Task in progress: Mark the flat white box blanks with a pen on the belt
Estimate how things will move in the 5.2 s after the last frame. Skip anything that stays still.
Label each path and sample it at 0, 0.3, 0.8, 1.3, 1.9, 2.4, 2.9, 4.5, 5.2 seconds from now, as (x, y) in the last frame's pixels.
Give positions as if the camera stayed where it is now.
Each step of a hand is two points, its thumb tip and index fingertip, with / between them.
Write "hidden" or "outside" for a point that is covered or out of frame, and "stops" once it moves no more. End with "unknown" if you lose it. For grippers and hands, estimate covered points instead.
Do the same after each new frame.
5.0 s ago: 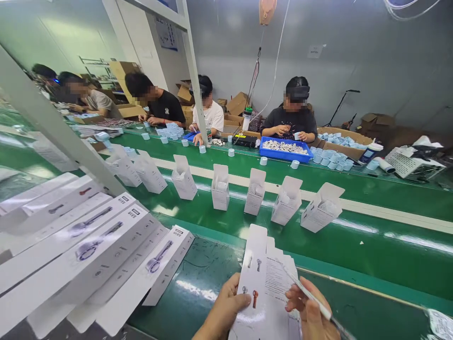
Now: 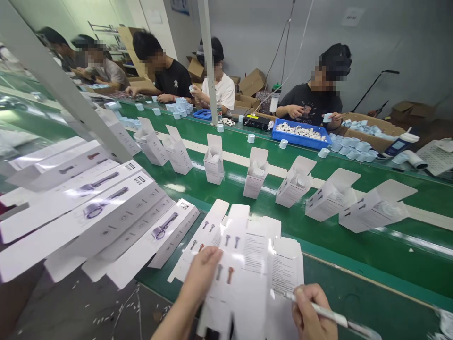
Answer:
white pen: (327, 314) (306, 291) (314, 311) (302, 303) (298, 327) hidden hidden (321, 316) (299, 292)
flat white box blank: (237, 272) (212, 255) (209, 255) (209, 255) (209, 255) (209, 255) (209, 255) hidden hidden
flat white box blank: (282, 274) (282, 274) (282, 274) (282, 274) (282, 274) (271, 287) (239, 273) (204, 241) hidden
flat white box blank: hidden hidden hidden hidden hidden hidden (283, 277) (242, 272) (209, 254)
left hand: (223, 250)/(220, 260) (201, 239)/(198, 239) (250, 270)/(243, 283) (251, 270)/(243, 283) (248, 271)/(244, 280) (251, 266)/(244, 274) (224, 251)/(221, 257) (226, 255)/(221, 263) (252, 276)/(248, 286)
right hand: (296, 281)/(298, 302) (282, 271)/(286, 288) (282, 288)/(287, 306) (279, 282)/(280, 295) (285, 302)/(289, 316) unknown

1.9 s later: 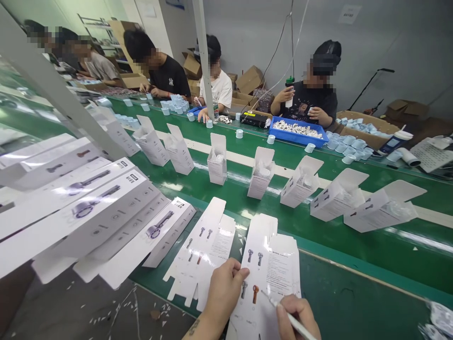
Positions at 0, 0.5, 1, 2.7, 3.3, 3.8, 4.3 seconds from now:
white pen: (294, 322) hidden hidden (316, 311) (295, 288) hidden hidden
flat white box blank: (266, 279) (265, 284) (233, 271) (199, 239) hidden hidden hidden
flat white box blank: hidden hidden (279, 274) (238, 270) (205, 253) stops
flat white box blank: hidden hidden hidden (274, 276) (274, 276) (274, 276) (246, 274)
left hand: (244, 269)/(240, 278) (247, 264)/(241, 271) (220, 249)/(218, 255) (222, 253)/(218, 261) (249, 274)/(245, 283) (247, 273)/(242, 280) (226, 258)/(222, 265)

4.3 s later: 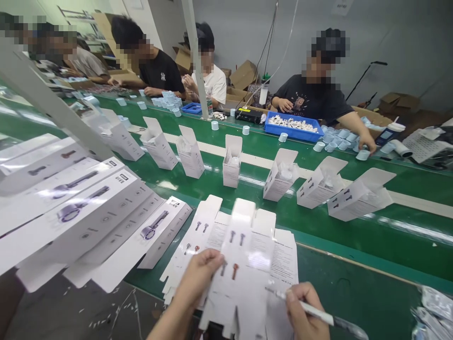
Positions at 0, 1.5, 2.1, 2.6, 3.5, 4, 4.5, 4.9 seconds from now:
white pen: hidden (318, 316) (299, 277) stops
flat white box blank: (242, 271) (201, 241) hidden hidden hidden hidden hidden hidden
flat white box blank: (282, 269) (250, 273) (199, 250) (199, 250) hidden hidden hidden hidden
flat white box blank: hidden (270, 271) (270, 271) (270, 271) (202, 245) (200, 250) (200, 250) hidden
flat white box blank: hidden hidden hidden hidden (269, 272) (269, 272) (262, 272) (204, 247)
left hand: (224, 255)/(220, 262) (235, 261)/(231, 262) (243, 268)/(239, 271) (248, 273)/(244, 277) (215, 251)/(208, 248) (248, 270)/(244, 277) (241, 263)/(236, 269) (190, 238)/(185, 242)

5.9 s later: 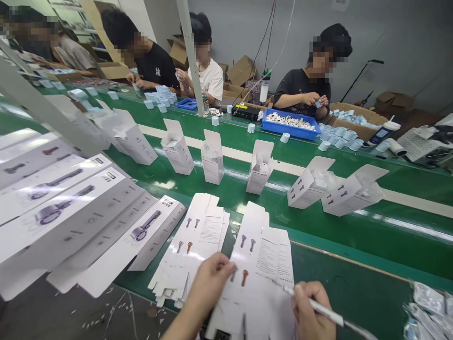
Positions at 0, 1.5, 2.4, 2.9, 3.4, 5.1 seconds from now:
white pen: (323, 310) (318, 309) (302, 291) hidden hidden hidden
flat white box blank: (253, 274) (197, 251) hidden hidden hidden hidden
flat white box blank: hidden (264, 276) (193, 252) (193, 252) (193, 252) hidden
flat white box blank: hidden hidden (267, 272) (267, 272) (268, 273) (194, 250)
left hand: (233, 262)/(228, 270) (246, 272)/(236, 276) (242, 272)/(240, 280) (243, 274)/(241, 280) (246, 275)/(240, 284) (243, 272)/(239, 278)
right hand: (294, 285)/(297, 305) (299, 291)/(302, 311) (277, 272)/(279, 285) unknown

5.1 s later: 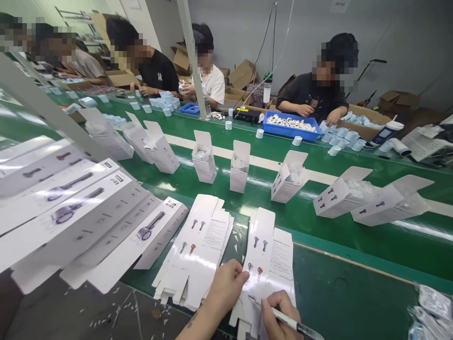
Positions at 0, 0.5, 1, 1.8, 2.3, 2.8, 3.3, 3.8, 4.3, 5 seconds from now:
white pen: hidden (304, 315) (321, 290) (300, 283) (289, 319) (316, 289) (291, 269) (291, 317) (295, 320) (293, 277)
flat white box blank: (268, 269) (266, 270) (244, 265) (196, 249) (196, 249) (196, 249) hidden hidden hidden hidden
flat white box blank: hidden hidden (273, 265) (273, 265) (273, 265) (235, 268) (199, 251) (199, 251) (199, 251) hidden
flat white box blank: hidden hidden hidden hidden hidden (270, 267) (270, 267) (270, 267) (267, 270) (194, 251)
left hand: (244, 271)/(240, 277) (240, 273)/(238, 279) (229, 265)/(227, 260) (244, 277)/(245, 281) (244, 275)/(242, 278) (220, 254)/(216, 261) (244, 274)/(241, 271) (242, 274)/(241, 277) (244, 274)/(242, 277) (247, 281)/(244, 280)

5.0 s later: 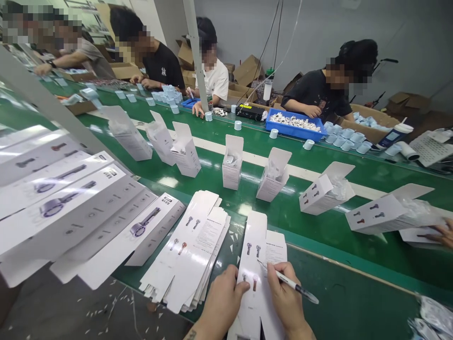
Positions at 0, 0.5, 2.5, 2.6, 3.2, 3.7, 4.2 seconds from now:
white pen: (289, 281) (285, 326) (327, 309) (307, 292) (294, 290) (277, 332) (307, 317)
flat white box blank: hidden hidden (245, 273) (210, 258) (190, 247) stops
left hand: (241, 283)/(238, 282) (237, 276)/(237, 284) (226, 259)/(225, 273) (193, 241)/(192, 251) (238, 278)/(238, 282) (239, 276)/(237, 285) (244, 281)/(242, 283)
right hand: (271, 265)/(273, 275) (261, 305)/(265, 322) (299, 284)/(300, 300) (288, 272)/(288, 285) (274, 272)/(275, 283) (256, 310)/(260, 325) (288, 296)/(289, 317)

